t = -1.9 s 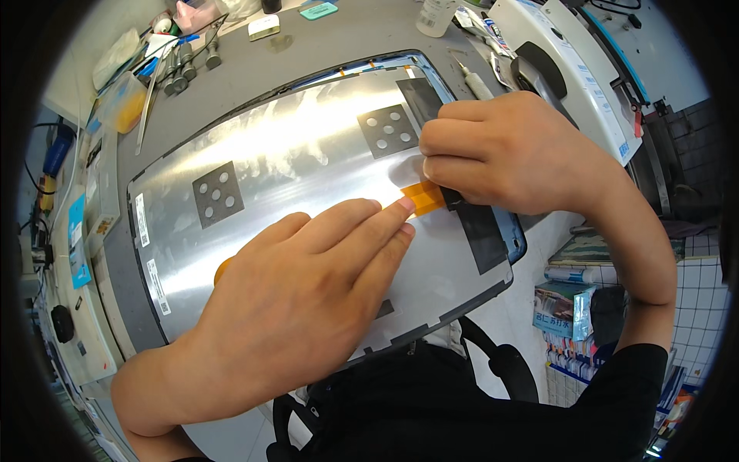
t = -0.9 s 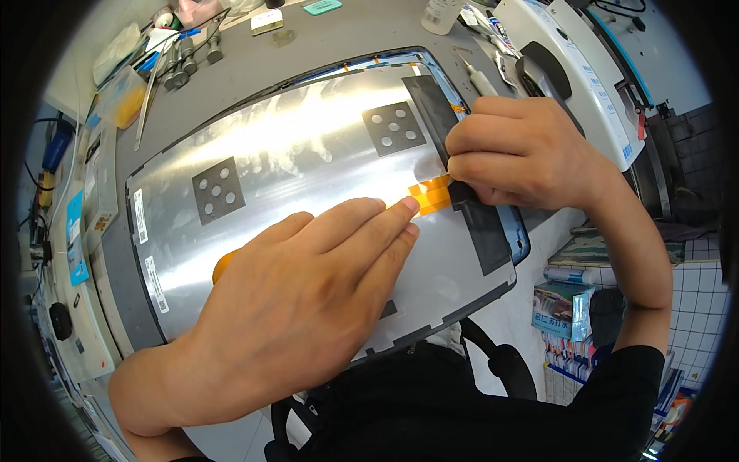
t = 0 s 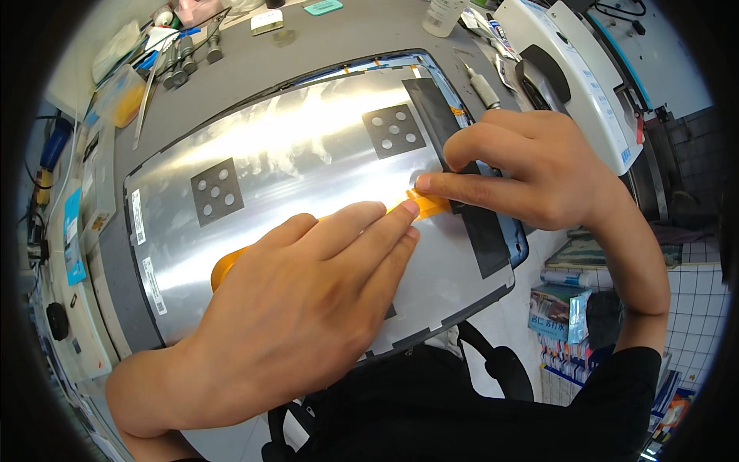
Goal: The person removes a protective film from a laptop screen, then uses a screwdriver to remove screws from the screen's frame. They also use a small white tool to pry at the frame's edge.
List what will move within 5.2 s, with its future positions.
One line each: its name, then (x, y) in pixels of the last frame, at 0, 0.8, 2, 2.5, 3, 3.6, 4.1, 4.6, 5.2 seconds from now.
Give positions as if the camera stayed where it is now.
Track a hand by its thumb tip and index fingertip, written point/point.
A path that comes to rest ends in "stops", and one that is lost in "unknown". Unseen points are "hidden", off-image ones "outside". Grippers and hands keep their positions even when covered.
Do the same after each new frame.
small strip of black tape: (457, 206) (455, 203) (447, 191) (448, 197) (448, 198) (454, 199) (454, 200) (457, 202) (460, 203)
left hand: (362, 305)/(405, 235) (353, 300)/(405, 236) (335, 318)/(399, 262) (368, 235)/(406, 183) (391, 231)/(418, 179) (388, 236)/(419, 183) (381, 238)/(415, 183) stops
right hand: (461, 198)/(455, 179) (461, 182)/(478, 172) (450, 147)/(432, 144) (443, 170)/(452, 155) (451, 174)/(464, 163) (465, 181)/(477, 169) (470, 180)/(479, 170) (477, 178)/(482, 175) (480, 182)/(485, 178)

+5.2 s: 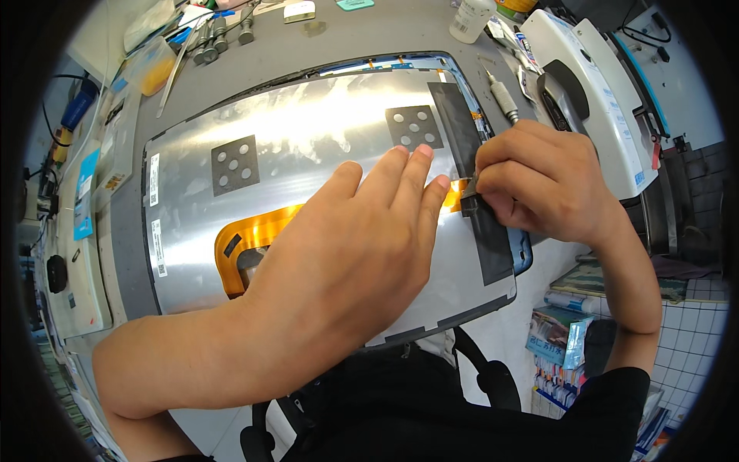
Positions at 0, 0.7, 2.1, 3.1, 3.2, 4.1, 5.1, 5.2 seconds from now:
small strip of black tape: (469, 204) (467, 199) (469, 203) (473, 209) (473, 209) (478, 216) (483, 228) (482, 228)
right hand: (491, 186)/(495, 181) (488, 180)/(483, 167) (489, 199)/(484, 186) (505, 210)/(491, 191) (505, 211)/(492, 193) (498, 229)/(496, 220) (516, 249)/(514, 243) (516, 250)/(514, 244)

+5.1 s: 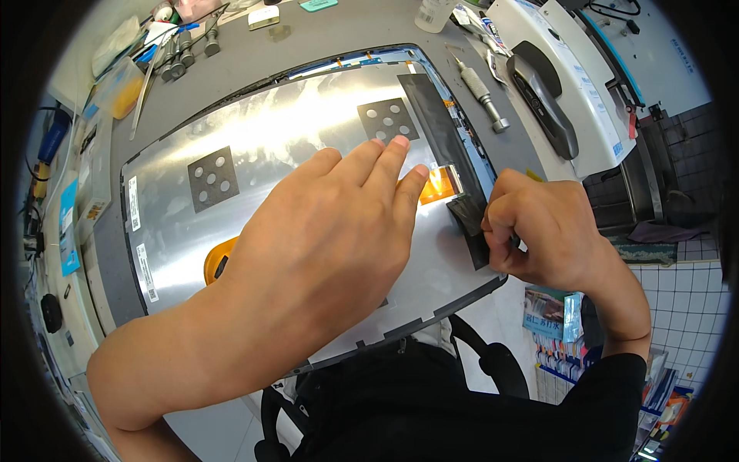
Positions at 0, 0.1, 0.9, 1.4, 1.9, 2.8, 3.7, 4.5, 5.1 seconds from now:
small strip of black tape: (466, 214) (466, 214) (491, 246) (528, 75) outside outside hidden hidden hidden
right hand: (502, 231)/(500, 226) (502, 232)/(500, 226) (521, 243)/(523, 237) (544, 76)/(529, 67) outside outside unknown

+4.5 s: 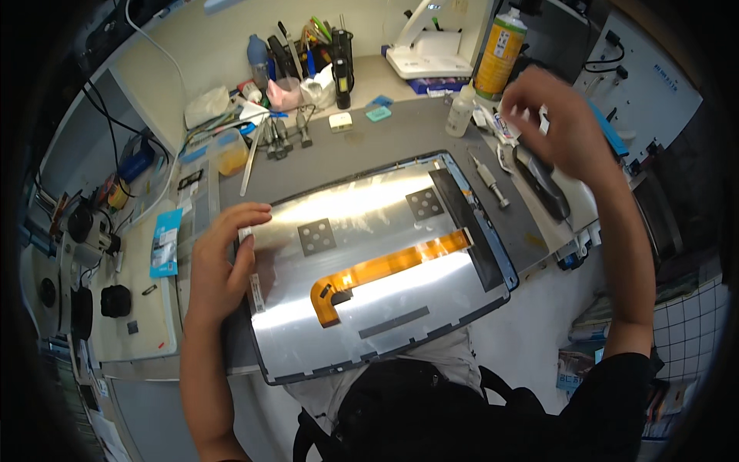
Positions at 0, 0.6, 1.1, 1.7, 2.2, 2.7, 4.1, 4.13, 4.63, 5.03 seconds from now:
left hand: (244, 243)/(261, 220) (233, 237)/(252, 222) (359, 252)/(364, 241) (447, 236)/(455, 232) (450, 237)/(458, 232) (447, 234)/(456, 228) (305, 249)/(308, 226) (273, 263)/(275, 237) (227, 313)/(212, 280) (219, 302)/(217, 277)
right hand: (511, 113)/(512, 105) (484, 217)/(495, 211) (502, 240)/(510, 231) (497, 264)/(508, 255) (498, 268)/(509, 257) (502, 264)/(509, 254) (502, 296)/(512, 277) (501, 304)/(510, 282) (489, 312)/(484, 280) (488, 311)/(472, 296)

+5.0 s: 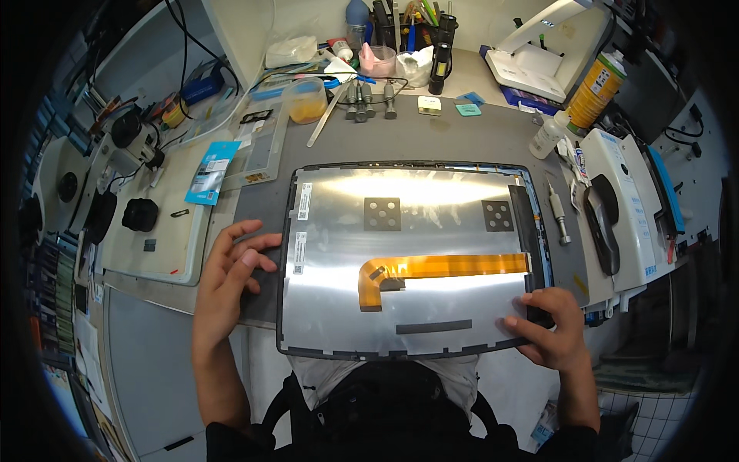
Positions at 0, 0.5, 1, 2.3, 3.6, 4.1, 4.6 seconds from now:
silver-backed screen panel with orange flex cable: (413, 255) (411, 264) (407, 269) (433, 261) stops
dark gray electric rotary tool with metal rod: hidden hidden hidden (603, 211) (529, 450) (544, 428) (555, 419)
left hand: (250, 249)/(256, 223) (244, 260)/(251, 240) (242, 263)/(248, 241) (228, 259)/(231, 239) (429, 422)/(444, 416) (448, 412)/(463, 399) (467, 397)/(483, 372)
right hand: (513, 341)/(505, 322) (514, 349)/(512, 326) (515, 351)/(516, 327) (595, 208)/(611, 188) (514, 461)/(524, 426) (524, 444)/(539, 406) (531, 438)/(554, 395)

